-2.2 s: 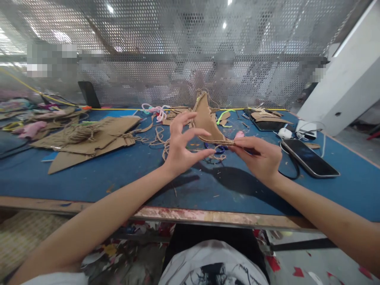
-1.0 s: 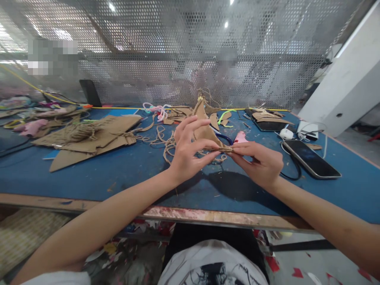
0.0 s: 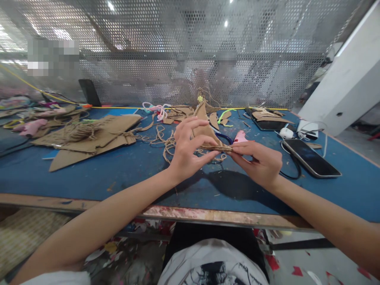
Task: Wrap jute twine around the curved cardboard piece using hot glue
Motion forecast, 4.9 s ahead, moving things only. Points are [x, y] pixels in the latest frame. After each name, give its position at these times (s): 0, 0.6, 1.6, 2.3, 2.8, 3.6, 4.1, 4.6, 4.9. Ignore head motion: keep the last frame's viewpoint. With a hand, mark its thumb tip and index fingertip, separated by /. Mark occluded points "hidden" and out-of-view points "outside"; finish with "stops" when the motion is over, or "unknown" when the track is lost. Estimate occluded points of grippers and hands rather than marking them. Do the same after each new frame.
crescent-shaped cardboard piece: [206, 130] [206, 129] [210, 123] [209, 125] [210, 124] [199, 111] [192, 105] [194, 114] [198, 116]
pink hot glue gun: [240, 137] [240, 137] [240, 137] [240, 137] [240, 137] [240, 137] [245, 142] [250, 137] [242, 143]
length of jute twine: [218, 148] [219, 148] [209, 153] [209, 153] [216, 155] [211, 149] [206, 147] [205, 145] [206, 148]
left hand: [218, 151]/[214, 146] [219, 151]/[215, 148] [193, 121]/[187, 129] [198, 134]/[192, 136] [202, 126]/[211, 132] [202, 130]/[195, 124] [194, 126]/[186, 121] [198, 132]/[194, 124] [201, 133]/[198, 126]
right hand: [231, 154]/[231, 153] [231, 154]/[231, 154] [237, 147]/[236, 149] [236, 148]/[236, 150] [234, 148]/[235, 150] [223, 154]/[223, 148] [251, 150]/[251, 144] [239, 146]/[248, 149] [235, 150]/[236, 151]

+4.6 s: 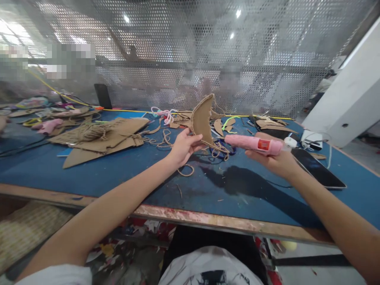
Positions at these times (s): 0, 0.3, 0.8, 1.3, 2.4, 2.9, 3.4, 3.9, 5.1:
crescent-shaped cardboard piece: [202, 120] [205, 122] [207, 124] [204, 121] [196, 112] [221, 137] [222, 155] [229, 146] [238, 144]
pink hot glue gun: [255, 144] [248, 149] [245, 152] [247, 152] [272, 160] [272, 160] [272, 160] [272, 160] hidden
length of jute twine: [211, 150] [212, 153] [213, 155] [212, 154] [218, 144] [221, 165] [215, 163] [223, 163] [225, 163]
left hand: [205, 137]/[201, 129] [208, 138]/[205, 131] [208, 139]/[205, 134] [205, 137]/[202, 132] [201, 131]/[195, 125] [217, 145]/[216, 139] [226, 154]/[224, 146] [228, 155]/[227, 141] [227, 148]/[226, 141]
right hand: [245, 152]/[253, 155] [241, 156]/[241, 157] [238, 159]/[233, 156] [239, 159]/[236, 156] [230, 152]/[232, 153] [229, 159]/[229, 161] [225, 164]/[224, 167] [232, 156]/[230, 159] [237, 154]/[232, 157]

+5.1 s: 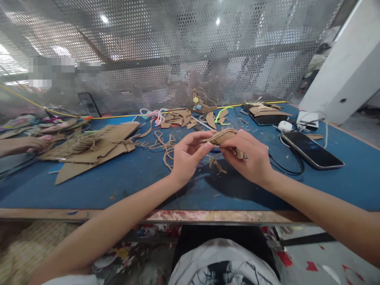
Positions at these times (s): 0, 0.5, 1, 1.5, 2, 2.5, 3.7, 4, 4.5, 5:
crescent-shaped cardboard piece: [224, 139] [224, 138] [226, 140] [227, 141] [226, 141] [227, 142] [237, 146] [230, 141] [222, 141] [201, 129]
length of jute twine: [213, 160] [212, 160] [212, 160] [213, 161] [213, 161] [213, 161] [206, 141] [165, 149] stops
left hand: [212, 144]/[212, 137] [212, 141]/[212, 136] [211, 142]/[215, 138] [215, 150]/[210, 128] [216, 148]/[213, 135] [213, 145]/[215, 137] [201, 131]/[206, 141] [232, 166]/[230, 151] [221, 147]/[217, 142] [202, 135]/[199, 130]
right hand: [224, 148]/[220, 152] [227, 144]/[225, 145] [229, 141]/[226, 143] [229, 142]/[229, 144] [228, 144]/[231, 145] [229, 142]/[232, 142] [236, 135]/[238, 132] [226, 143]/[228, 135] [242, 125]/[241, 113] [249, 144]/[245, 138]

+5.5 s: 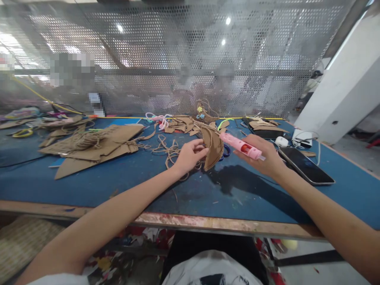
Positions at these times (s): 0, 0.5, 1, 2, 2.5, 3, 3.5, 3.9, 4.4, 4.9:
crescent-shaped cardboard piece: [213, 146] [215, 147] [214, 146] [198, 133] [207, 137] [213, 144] [216, 143] [206, 129] [194, 113] [202, 123]
pink hot glue gun: [241, 146] [241, 146] [240, 146] [236, 148] [250, 152] stops
length of jute twine: [170, 153] [170, 153] [170, 153] [170, 153] [201, 164] [224, 176] [204, 175] [199, 167] [197, 166] [208, 160]
left hand: [211, 151]/[211, 146] [211, 153]/[212, 148] [210, 151]/[208, 146] [199, 139]/[193, 134] [212, 146]/[207, 137] [218, 152]/[214, 145] [214, 148]/[214, 143] [208, 138]/[202, 133] [194, 120]/[198, 118] [202, 131]/[204, 130]
right hand: [236, 151]/[243, 153] [236, 151]/[245, 153] [237, 151]/[245, 154] [237, 151]/[243, 154] [223, 160]/[220, 138] [221, 150]/[221, 155] [224, 150]/[224, 156] [221, 173]/[206, 152] [203, 167]/[202, 170] [214, 157]/[215, 163]

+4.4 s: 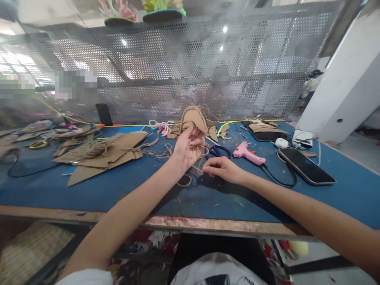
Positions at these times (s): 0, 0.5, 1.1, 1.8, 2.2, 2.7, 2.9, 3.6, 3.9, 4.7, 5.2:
crescent-shaped cardboard piece: [194, 120] [202, 129] [203, 128] [208, 132] [205, 134] [221, 155] [220, 156] [216, 160] [218, 159] [219, 161] [220, 163]
length of jute twine: [199, 169] [209, 164] [176, 151] [213, 161] [217, 158] [226, 146] [224, 145] [221, 146] [221, 147] [219, 146] [219, 145]
left hand: [194, 127]/[197, 125] [202, 136]/[204, 136] [210, 135]/[202, 137] [212, 141]/[208, 137] [209, 140]/[204, 140] [218, 146]/[215, 143] [215, 142]/[211, 138] [211, 142]/[209, 139] [212, 143]/[209, 139] [215, 146]/[212, 141] [216, 146]/[211, 142]
right hand: [204, 170]/[204, 173] [215, 161]/[216, 166] [240, 148]/[236, 131] [215, 164]/[213, 161] [221, 151]/[233, 159] [224, 149]/[242, 152] [223, 150]/[241, 152] [215, 160]/[234, 157] [217, 161]/[232, 156] [227, 153]/[238, 154] [225, 153]/[239, 151]

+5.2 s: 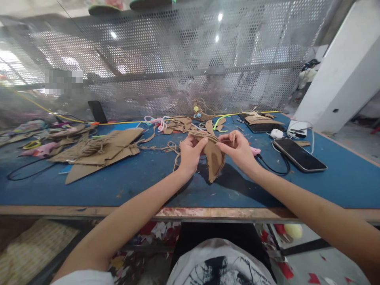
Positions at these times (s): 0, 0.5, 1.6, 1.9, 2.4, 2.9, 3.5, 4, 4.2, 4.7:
crescent-shaped cardboard piece: [214, 155] [216, 157] [215, 157] [215, 154] [217, 156] [213, 158] [210, 155] [214, 151] [208, 146] [214, 172]
length of jute twine: [213, 138] [214, 139] [214, 139] [212, 137] [212, 137] [211, 138] [211, 138] [225, 150] [219, 147] [212, 145]
left hand: [209, 139]/[205, 135] [215, 142]/[212, 138] [212, 141]/[209, 136] [209, 138]/[206, 133] [213, 141]/[211, 136] [211, 138]/[209, 134] [197, 128]/[208, 133] [223, 149]/[221, 145] [218, 150]/[216, 141] [227, 162]/[229, 169]
right hand: [219, 145]/[232, 142] [220, 146]/[234, 145] [222, 146]/[231, 143] [220, 145]/[232, 142] [218, 142]/[230, 143] [217, 142]/[220, 147] [212, 149]/[218, 150] [218, 139]/[224, 146] [220, 143]/[226, 146] [220, 147]/[225, 148]

